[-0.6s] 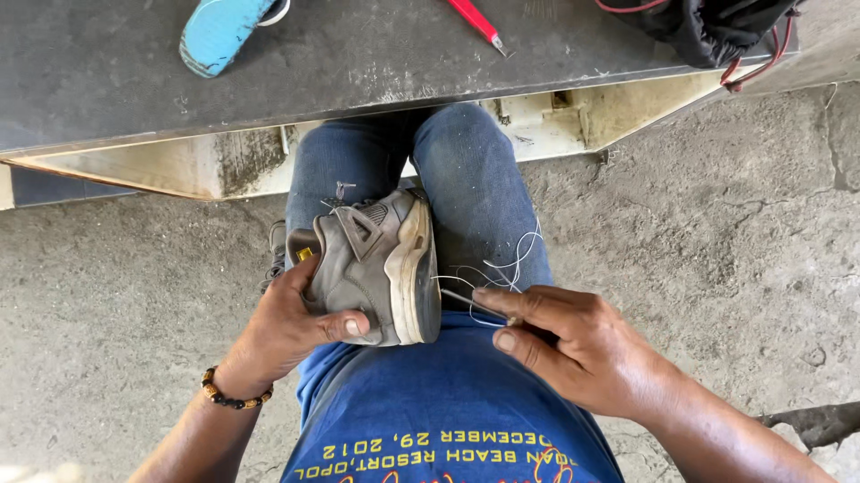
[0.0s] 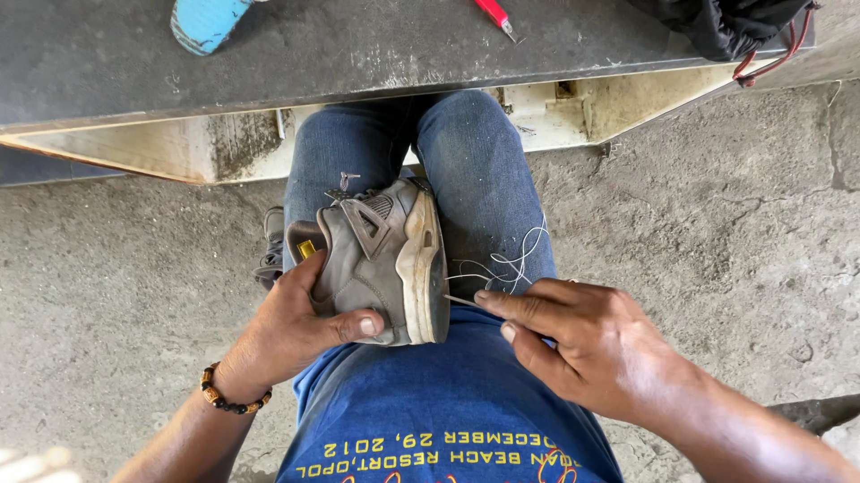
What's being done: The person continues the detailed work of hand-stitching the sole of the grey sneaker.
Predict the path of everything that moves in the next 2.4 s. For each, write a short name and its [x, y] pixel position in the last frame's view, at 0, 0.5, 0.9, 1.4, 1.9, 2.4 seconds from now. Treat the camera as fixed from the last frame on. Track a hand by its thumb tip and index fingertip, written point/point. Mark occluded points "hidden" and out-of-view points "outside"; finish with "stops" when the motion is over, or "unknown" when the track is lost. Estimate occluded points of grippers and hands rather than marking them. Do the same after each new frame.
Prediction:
grey sneaker: [379, 266] [394, 272] [395, 270] [396, 264] [407, 247] [407, 247]
stitching awl: [492, 311] [492, 323] [482, 318] [505, 292] [529, 265] [535, 268]
white thread: [508, 268] [508, 268] [508, 268] [508, 268] [312, 284] [308, 250]
left hand: [378, 329]/[364, 283] [417, 352]/[355, 325] [418, 348]/[365, 324] [417, 348]/[363, 321] [296, 302]/[303, 297] [280, 240]/[291, 245]
right hand: [511, 335]/[480, 303] [527, 348]/[497, 318] [508, 337]/[480, 319] [465, 329]/[488, 331] [509, 284]/[511, 271] [517, 284]/[519, 276]

